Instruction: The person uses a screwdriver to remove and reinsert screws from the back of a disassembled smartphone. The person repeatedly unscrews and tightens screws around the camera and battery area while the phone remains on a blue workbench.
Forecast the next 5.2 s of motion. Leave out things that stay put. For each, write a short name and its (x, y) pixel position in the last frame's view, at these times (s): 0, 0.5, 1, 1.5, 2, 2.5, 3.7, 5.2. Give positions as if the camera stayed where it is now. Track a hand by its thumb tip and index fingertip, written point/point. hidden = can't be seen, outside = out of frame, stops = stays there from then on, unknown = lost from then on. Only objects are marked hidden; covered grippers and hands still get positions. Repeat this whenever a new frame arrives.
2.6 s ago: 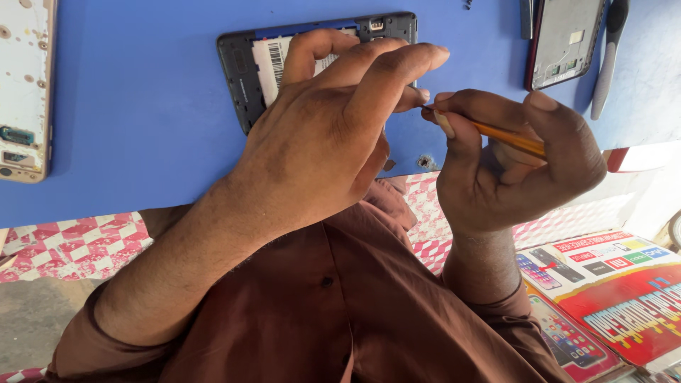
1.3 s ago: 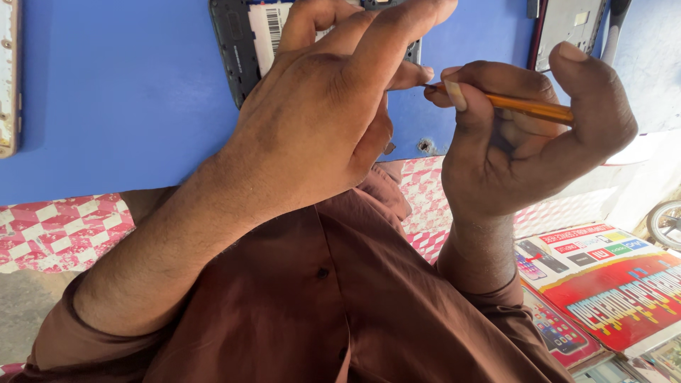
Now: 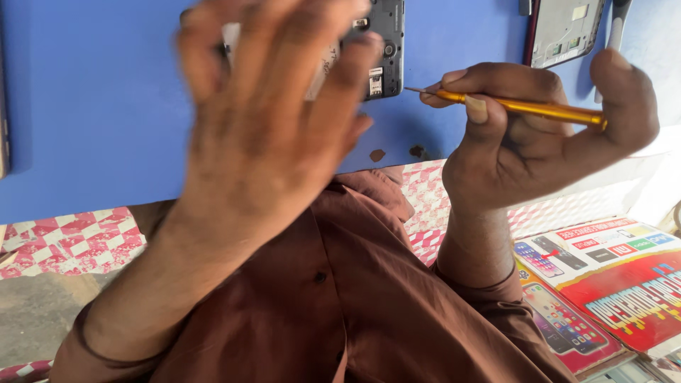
gold precision screwdriver: (511, 105) (521, 87) (515, 90) (511, 89) (512, 88) (511, 91) (503, 114) (453, 99)
black smartphone with open back and white label: (303, 55) (297, 60) (291, 56) (290, 60) (291, 57) (292, 60) (293, 63) (273, 61)
left hand: (338, 127)/(347, 57) (254, 155)/(204, 25) (378, 142)/(367, 126) (391, 134)/(385, 104) (410, 150)/(387, 98) (390, 125)/(384, 104) (395, 120)/(378, 117) (261, 142)/(188, 14)
right hand: (488, 106)/(618, 70) (497, 92)/(662, 55) (493, 88)/(632, 69) (492, 80)/(575, 61) (492, 79)/(528, 54) (486, 77)/(489, 46) (479, 104)/(510, 72) (419, 91)/(547, 26)

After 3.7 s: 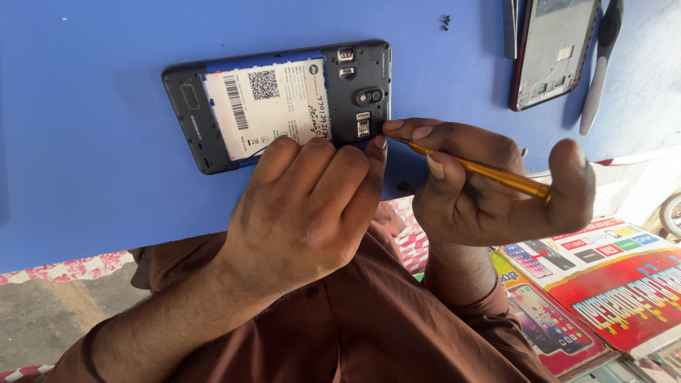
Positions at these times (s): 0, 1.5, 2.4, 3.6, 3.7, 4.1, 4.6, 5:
gold precision screwdriver: (470, 166) (422, 158) (426, 159) (441, 142) (440, 144) (431, 143) (435, 152) (435, 147)
black smartphone with open back and white label: (280, 106) (260, 110) (260, 113) (269, 109) stops
left hand: (375, 159)/(360, 156) (249, 180)/(180, 82) (260, 176)/(203, 81) (264, 175)/(213, 80) (265, 175)/(214, 80) (265, 175)/(215, 82) stops
right hand: (449, 156)/(478, 127) (395, 142)/(495, 118) (389, 135)/(455, 129) (389, 135)/(491, 109) (393, 139)/(492, 112) (427, 129)/(478, 113) (424, 132)/(459, 132) (407, 131)/(473, 115)

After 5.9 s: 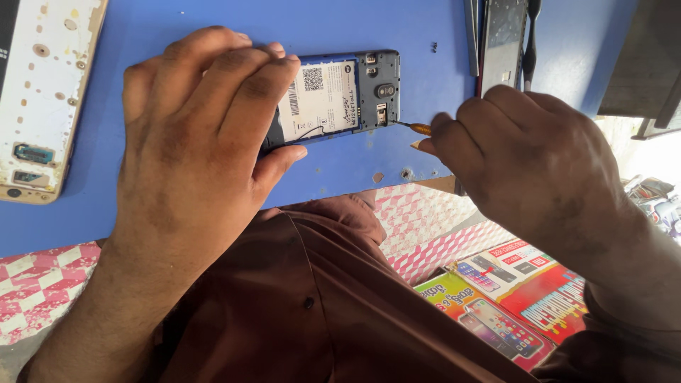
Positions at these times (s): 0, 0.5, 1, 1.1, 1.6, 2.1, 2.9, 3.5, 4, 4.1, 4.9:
gold precision screwdriver: (425, 130) (424, 129) (407, 125) (408, 124) (414, 125) (411, 123) (408, 123) (547, 136) (513, 106) (508, 110) (521, 107)
black smartphone with open back and white label: (313, 100) (312, 100) (309, 98) (310, 94) (304, 86) (304, 88) (303, 90) (328, 95) (342, 94) (350, 89) (350, 89)
left hand: (307, 160)/(291, 68) (305, 158)/(289, 66) (301, 157)/(284, 60) (302, 156)/(283, 57) (296, 151)/(279, 53) (299, 142)/(279, 49) (295, 153)/(277, 53) (294, 158)/(279, 61) (308, 163)/(290, 55) (314, 163)/(295, 52) (411, 36)/(411, 58)
right hand: (433, 148)/(445, 128) (439, 154)/(450, 134) (446, 131)/(438, 115) (453, 128)/(435, 112) (451, 152)/(429, 118) (455, 145)/(427, 112) (419, 138)/(420, 122) (614, 174)/(549, 105) (540, 105)/(495, 109) (531, 107)/(498, 98) (544, 105)/(504, 98)

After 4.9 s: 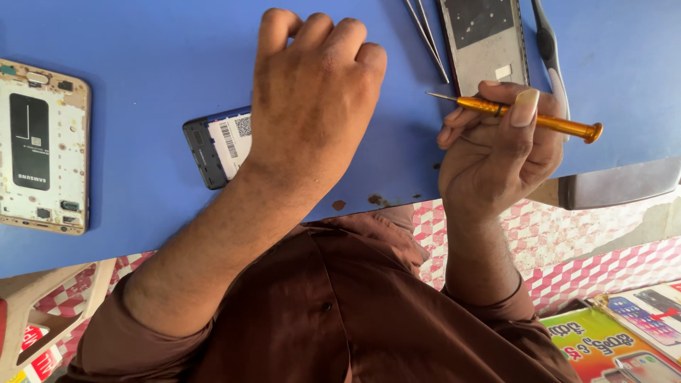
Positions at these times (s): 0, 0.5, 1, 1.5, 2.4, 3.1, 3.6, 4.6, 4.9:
gold precision screwdriver: (511, 113) (517, 114) (540, 95) (505, 97) (450, 117) (418, 121) (413, 123) (360, 118) (363, 118)
black smartphone with open back and white label: (249, 140) (249, 140) (249, 140) (249, 140) (249, 140) (249, 140) (249, 140) (261, 132) (260, 133)
left hand: (346, 65)/(346, 87) (366, 52)/(362, 85) (383, 60)/(379, 72) (185, 145)/(160, 151) (213, 157)/(190, 161) (195, 142)/(178, 147) (204, 142)/(184, 147) stops
right hand: (538, 107)/(492, 104) (548, 111)/(507, 109) (566, 101)/(517, 88) (519, 100)/(490, 101) (467, 115)/(449, 120) (412, 116)/(406, 113) (391, 117)/(390, 110) (338, 119)/(338, 112) (341, 117)/(341, 111)

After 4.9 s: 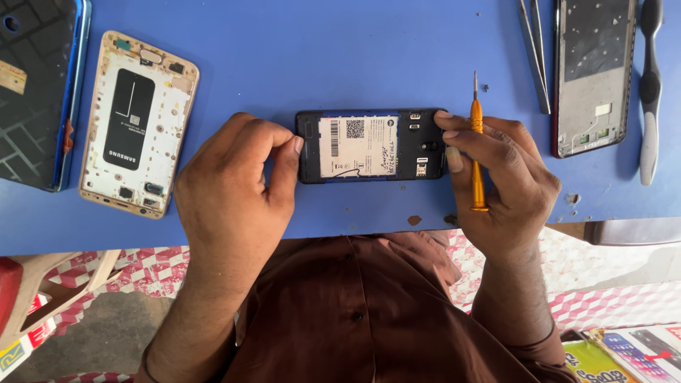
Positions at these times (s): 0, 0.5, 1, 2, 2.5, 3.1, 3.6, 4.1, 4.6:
gold precision screwdriver: (478, 144) (498, 143) (493, 143) (491, 142) (491, 140) stops
left hand: (296, 142)/(283, 151) (290, 143)/(281, 145) (303, 154)/(297, 150) (304, 153)/(297, 149) (304, 152)/(293, 149) (298, 154)/(289, 153) (263, 150)/(261, 147) (258, 156)/(253, 155) (272, 157)/(257, 160)
right hand: (449, 139)/(455, 133) (480, 143)/(485, 105) (476, 144)/(478, 114) (472, 138)/(473, 111) (474, 140)/(474, 115) (474, 140)/(477, 115) (478, 144)/(480, 118) stops

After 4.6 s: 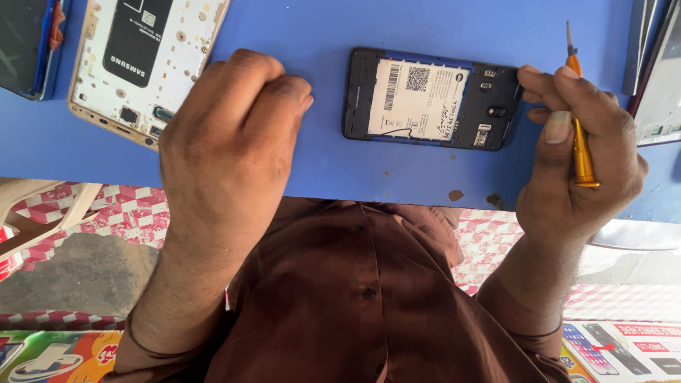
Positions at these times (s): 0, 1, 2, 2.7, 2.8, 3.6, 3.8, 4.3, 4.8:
gold precision screwdriver: (577, 109) (575, 107) (574, 106) (576, 107) (576, 107) (561, 154) (489, 123) (478, 116) (428, 119)
left hand: (311, 95)/(297, 96) (348, 97)/(342, 100) (345, 96)/(337, 104) (340, 105)/(336, 106) (336, 106)/(333, 105) (349, 152)/(317, 139) (342, 147)/(314, 138) (331, 143)/(332, 115) (335, 132)/(325, 122)
right hand: (554, 115)/(560, 84) (552, 112)/(556, 86) (553, 120)/(555, 93) (554, 117)/(557, 87) (554, 116)/(557, 87) (557, 184)/(555, 108) (471, 138)/(494, 96) (477, 110)/(640, 69) (441, 114)/(555, 87)

